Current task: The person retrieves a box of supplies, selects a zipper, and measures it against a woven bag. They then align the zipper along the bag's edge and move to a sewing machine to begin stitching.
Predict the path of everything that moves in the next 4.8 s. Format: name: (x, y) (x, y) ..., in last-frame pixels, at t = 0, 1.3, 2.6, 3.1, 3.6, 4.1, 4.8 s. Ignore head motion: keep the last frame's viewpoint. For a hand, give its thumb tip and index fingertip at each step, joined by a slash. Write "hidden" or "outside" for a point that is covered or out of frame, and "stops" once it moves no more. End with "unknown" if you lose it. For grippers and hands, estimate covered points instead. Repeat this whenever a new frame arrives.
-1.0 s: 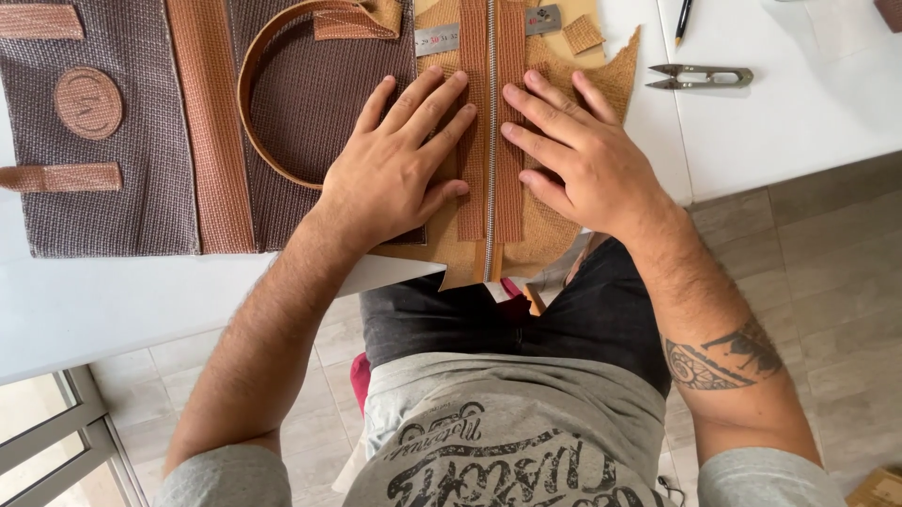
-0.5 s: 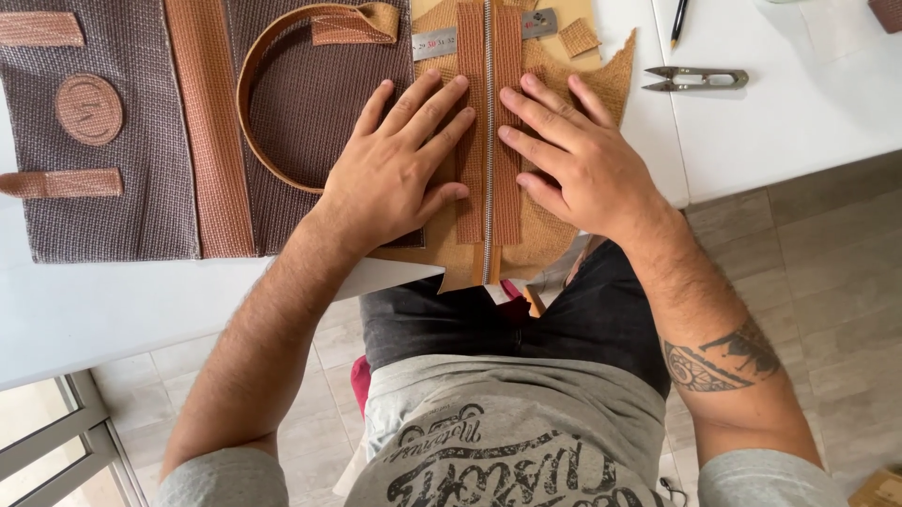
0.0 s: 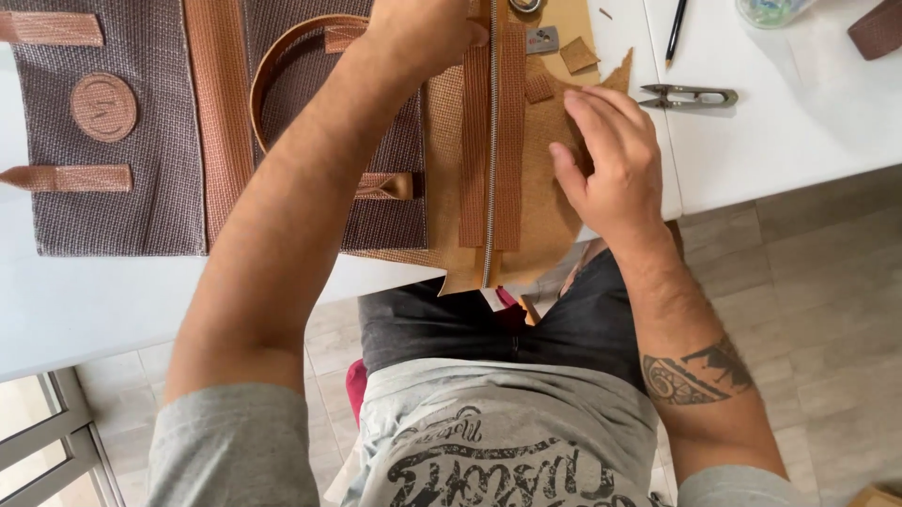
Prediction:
zipper with brown leather strips: (490, 137) (491, 135) (668, 255) outside hidden hidden hidden
left hand: (489, 36)/(466, 33) (488, 45)/(475, 27) (635, 210)/(632, 213) outside unknown
right hand: (555, 133)/(566, 96) (551, 135)/(566, 98) (645, 204)/(630, 204) outside unknown

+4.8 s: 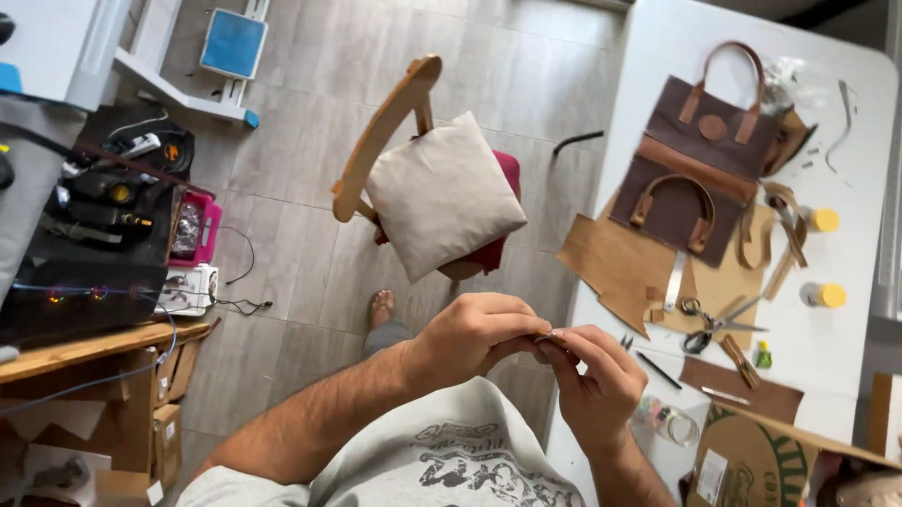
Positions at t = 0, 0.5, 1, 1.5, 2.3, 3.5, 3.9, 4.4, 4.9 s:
zipper with brown leather strips: (547, 339) (228, 200) (118, 151) (16, 74) outside outside outside stops
wooden chair with cushions: (434, 190) (434, 190) (434, 190) (437, 185) outside outside outside outside hidden
left hand: (539, 342)/(547, 328) (239, 205)/(234, 192) (133, 160)/(118, 147) (33, 86)/(6, 72) outside outside outside (173, 14)/(167, 18) outside
right hand: (546, 341)/(555, 337) (227, 196)/(222, 193) (351, 102)/(348, 114) (428, 126)/(418, 151) (316, 41)/(348, 49) outside outside outside outside

